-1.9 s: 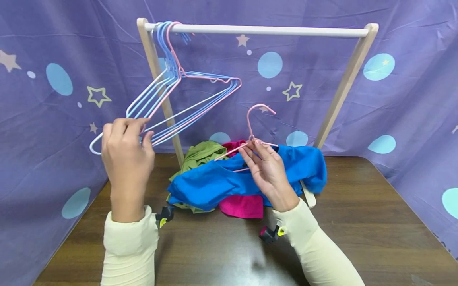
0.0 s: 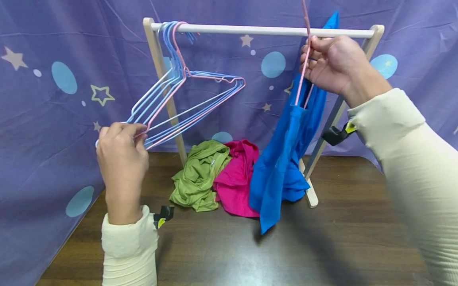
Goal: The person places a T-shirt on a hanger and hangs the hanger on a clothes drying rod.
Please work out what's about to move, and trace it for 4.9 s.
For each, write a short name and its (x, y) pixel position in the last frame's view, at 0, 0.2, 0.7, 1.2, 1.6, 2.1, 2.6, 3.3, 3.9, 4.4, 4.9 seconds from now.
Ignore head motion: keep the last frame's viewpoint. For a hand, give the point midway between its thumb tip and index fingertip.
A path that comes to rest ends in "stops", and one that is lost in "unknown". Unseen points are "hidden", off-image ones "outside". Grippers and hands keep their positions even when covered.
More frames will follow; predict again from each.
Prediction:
pink hanger: (307, 54) (321, 55) (352, 55) (351, 66) (354, 79) (348, 86) (343, 90) (347, 78) (345, 83) stops
blue T-shirt: (286, 147) (290, 149) (310, 151) (311, 164) (317, 170) (311, 173) (307, 173) (311, 167) (316, 172) (312, 175) (312, 176)
right hand: (305, 37) (319, 39) (350, 37) (345, 55) (343, 71) (346, 74) (343, 77) (340, 69) (337, 80) (330, 93) unknown

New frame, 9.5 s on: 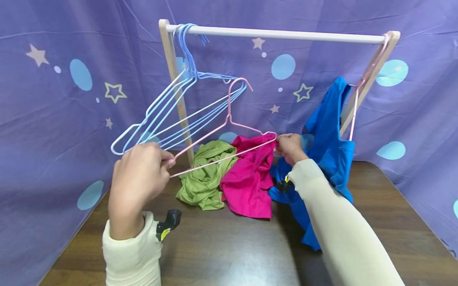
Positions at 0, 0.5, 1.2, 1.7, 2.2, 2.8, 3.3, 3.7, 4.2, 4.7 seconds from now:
pink hanger: (229, 131) (233, 132) (245, 129) (244, 129) (244, 132) (247, 131) (254, 136) (256, 138) (261, 139) (265, 137)
left hand: (168, 162) (178, 163) (191, 163) (192, 161) (189, 164) (191, 162) (193, 164) (195, 165) (198, 164) (199, 166)
right hand: (271, 139) (277, 133) (270, 126) (267, 125) (267, 133) (263, 127) (265, 130) stops

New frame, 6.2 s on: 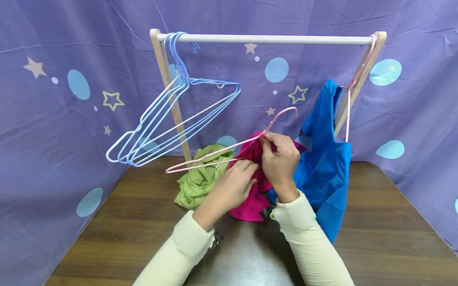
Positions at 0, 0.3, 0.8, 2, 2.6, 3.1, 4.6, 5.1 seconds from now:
pink hanger: (263, 139) (264, 139) (266, 137) (280, 134) (280, 135) (275, 137) (277, 134) (273, 135)
magenta T-shirt: (255, 181) (253, 180) (250, 178) (236, 174) (236, 176) (234, 178) (225, 174) (228, 176)
left hand: (251, 174) (243, 174) (232, 178) (207, 153) (204, 156) (205, 156) (176, 146) (187, 156)
right hand: (258, 134) (260, 134) (263, 133) (276, 134) (276, 135) (271, 137) (274, 133) (270, 135)

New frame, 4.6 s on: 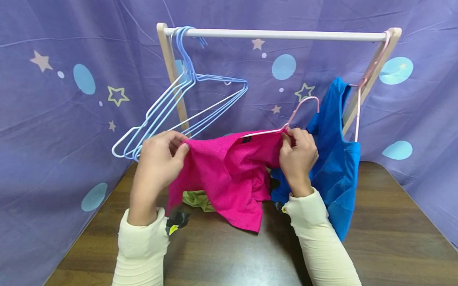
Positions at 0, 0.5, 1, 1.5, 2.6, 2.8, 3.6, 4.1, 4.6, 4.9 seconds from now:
pink hanger: (283, 133) (279, 134) (277, 134) (269, 136) (244, 133) (234, 129) (221, 120) (217, 118) (225, 121) (245, 132)
magenta T-shirt: (230, 172) (233, 174) (235, 175) (233, 177) (225, 177) (223, 176) (217, 171) (218, 169) (221, 171) (225, 178)
left hand: (181, 143) (193, 154) (202, 146) (204, 146) (195, 141) (187, 139) (173, 134) (173, 136) (181, 137) (198, 143)
right hand: (281, 131) (276, 133) (274, 134) (266, 135) (259, 140) (259, 139) (274, 133) (285, 132) (279, 129) (256, 131)

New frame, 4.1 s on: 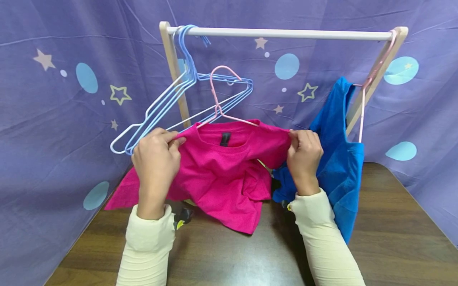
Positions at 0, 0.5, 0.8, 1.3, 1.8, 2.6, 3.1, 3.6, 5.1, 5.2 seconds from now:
pink hanger: (219, 118) (228, 121) (247, 132) (260, 135) (267, 134) (255, 137) (239, 134) (225, 128) (250, 136) (250, 136)
magenta T-shirt: (220, 168) (223, 171) (227, 178) (231, 180) (226, 179) (233, 185) (227, 183) (221, 178) (235, 185) (235, 185)
left hand: (175, 135) (183, 137) (200, 143) (206, 148) (189, 148) (218, 148) (205, 140) (192, 136) (218, 147) (218, 147)
right hand: (288, 132) (281, 129) (259, 131) (258, 135) (263, 132) (252, 136) (256, 132) (267, 135) (242, 141) (242, 140)

